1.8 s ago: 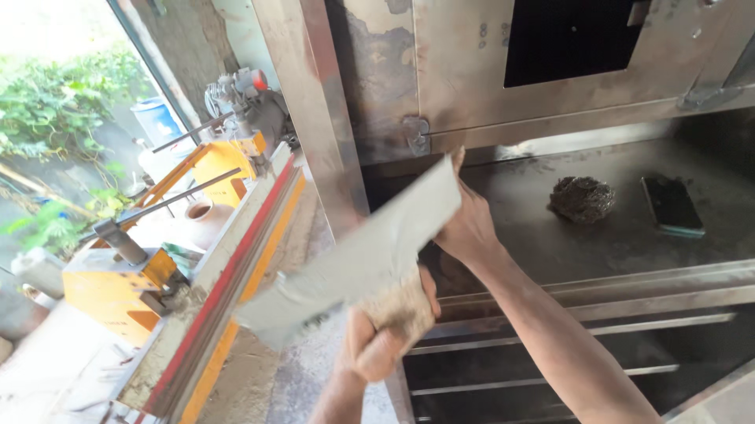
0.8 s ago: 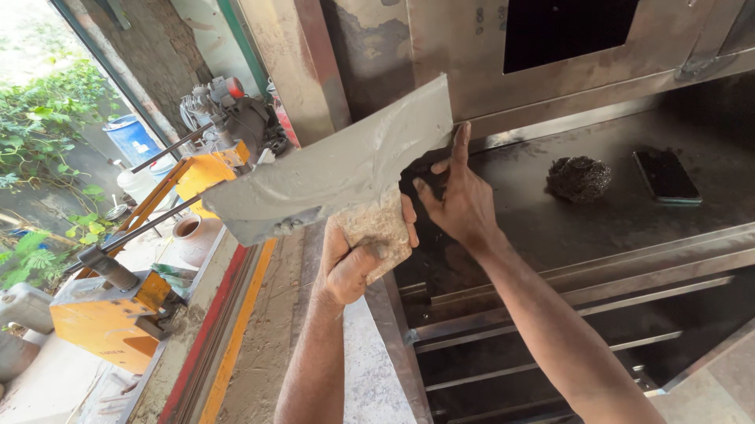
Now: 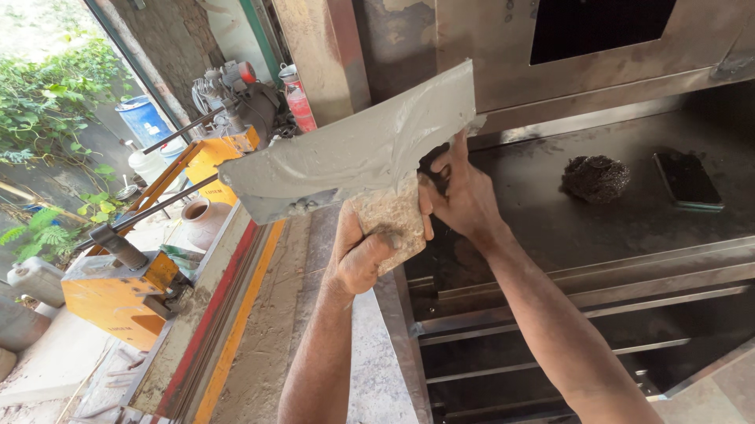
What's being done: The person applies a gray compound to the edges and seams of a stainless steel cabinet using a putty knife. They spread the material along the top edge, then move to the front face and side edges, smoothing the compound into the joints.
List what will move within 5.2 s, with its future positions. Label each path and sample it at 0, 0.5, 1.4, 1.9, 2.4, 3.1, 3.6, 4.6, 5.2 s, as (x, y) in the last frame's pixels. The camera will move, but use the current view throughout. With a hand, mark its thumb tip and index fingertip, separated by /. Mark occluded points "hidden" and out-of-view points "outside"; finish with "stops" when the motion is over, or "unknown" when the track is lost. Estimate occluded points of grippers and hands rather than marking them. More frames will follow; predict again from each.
wide putty knife loaded with gray compound: (363, 163) (366, 167) (376, 194) (378, 198) (382, 205) (496, 192) (542, 212) outside (724, 231)
steel cabinet door with window and lock: (740, 47) (740, 47) (740, 47) (740, 47) outside outside outside outside outside
left hand: (391, 249)/(421, 207) (391, 255)/(426, 204) (404, 283)/(437, 226) (399, 289)/(437, 234) (404, 294)/(440, 250) (519, 274)/(549, 231) (606, 291)/(594, 218) outside (746, 315)/(750, 271)
right hand: (420, 181)/(453, 126) (450, 126)/(480, 74) outside outside unknown

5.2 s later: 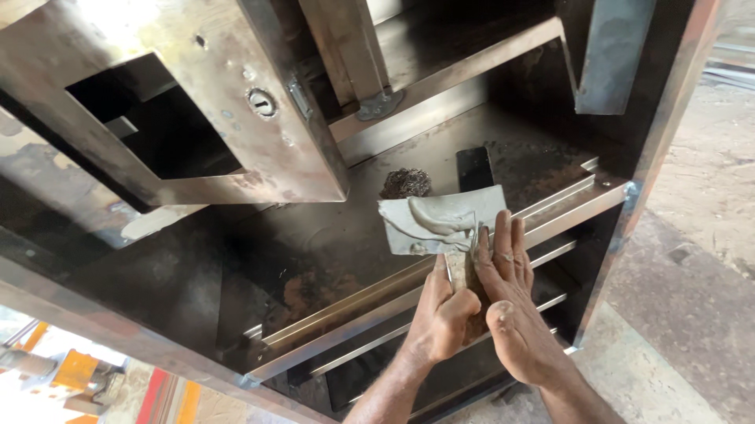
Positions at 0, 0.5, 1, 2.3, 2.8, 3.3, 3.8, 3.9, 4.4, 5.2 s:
wide putty knife loaded with gray compound: (446, 230) (377, 307) (369, 303) (397, 276) (379, 271) (377, 273) (382, 270) (383, 270) (395, 259) (378, 283)
left hand: (465, 301)/(476, 257) (421, 350)/(436, 315) (412, 349)/(421, 304) (424, 335)/(445, 292) (414, 320)/(418, 267) (413, 326)/(416, 264) (418, 326)/(430, 282) (416, 326)/(431, 282) (432, 314)/(443, 275) (431, 302)/(430, 266)
right hand: (498, 308)/(480, 235) (423, 180)/(438, 154) (381, 144)/(422, 91) (378, 164)/(375, 108) (379, 144)/(391, 84) (375, 155)/(384, 102) (404, 169)/(420, 113) (421, 177)/(434, 132) (459, 265)/(437, 187) outside

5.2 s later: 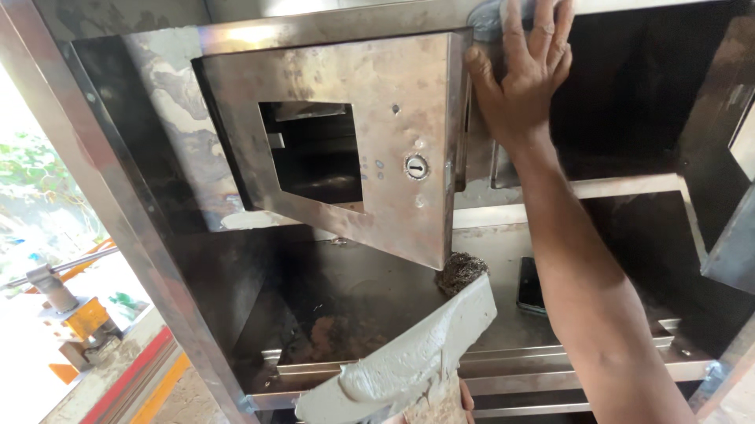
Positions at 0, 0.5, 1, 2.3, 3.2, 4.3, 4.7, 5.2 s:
wide putty knife loaded with gray compound: (410, 363) (403, 363) (405, 367) (411, 368) (402, 368) outside (587, 174) outside
steel cabinet door with window and lock: (736, 236) (736, 236) (736, 236) (736, 236) (736, 236) (736, 236) (736, 236) (754, 112)
left hand: (460, 409)/(469, 368) (455, 410)/(461, 366) (455, 414)/(456, 366) (452, 419)/(444, 362) outside/(444, 382) outside (663, 324)/(722, 258) (611, 87)/(595, 126)
right hand: (471, 53)/(510, 0) (465, 55)/(519, 1) (471, 69)/(511, 13) (480, 62)/(547, 9) (519, 166)/(549, 117) outside outside outside/(738, 169)

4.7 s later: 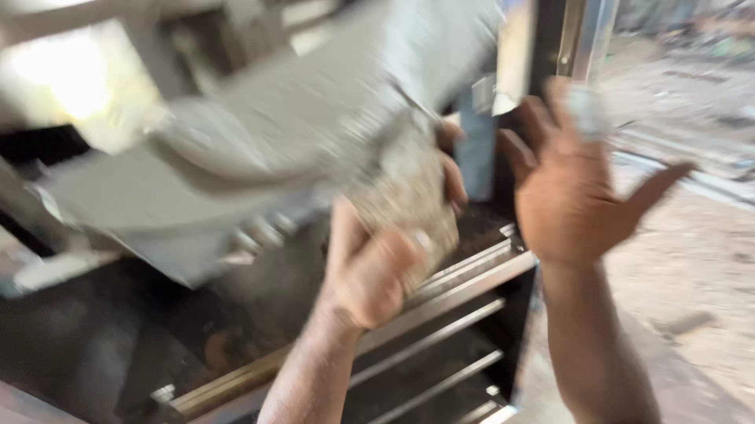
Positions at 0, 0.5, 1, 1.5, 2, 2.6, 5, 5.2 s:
wide putty knife loaded with gray compound: (319, 135) outside outside (209, 1) outside outside hidden hidden
steel cabinet door with window and lock: (478, 135) (477, 46) (449, 61) (460, 65) (459, 63) (463, 60) hidden hidden
left hand: (409, 247)/(439, 180) (354, 45)/(353, 85) (312, 56)/(315, 86) (329, 41)/(329, 78) (315, 37)/(319, 74) (322, 27)/(326, 63) unknown
right hand: (703, 177)/(605, 97) (584, 130)/(476, 97) (528, 142)/(430, 86) (429, 183)/(443, 121) (497, 128)/(462, 87) (471, 145)/(452, 102) unknown

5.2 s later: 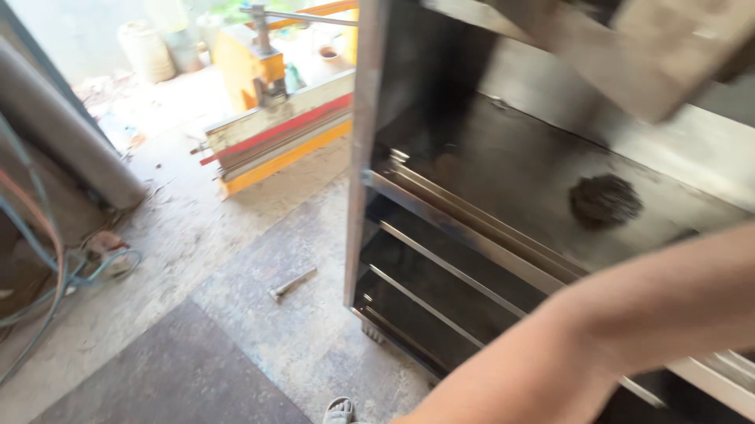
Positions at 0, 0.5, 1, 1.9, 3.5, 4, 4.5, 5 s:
wide putty knife loaded with gray compound: hidden hidden outside outside (498, 262) (449, 246) (407, 232) (414, 269)

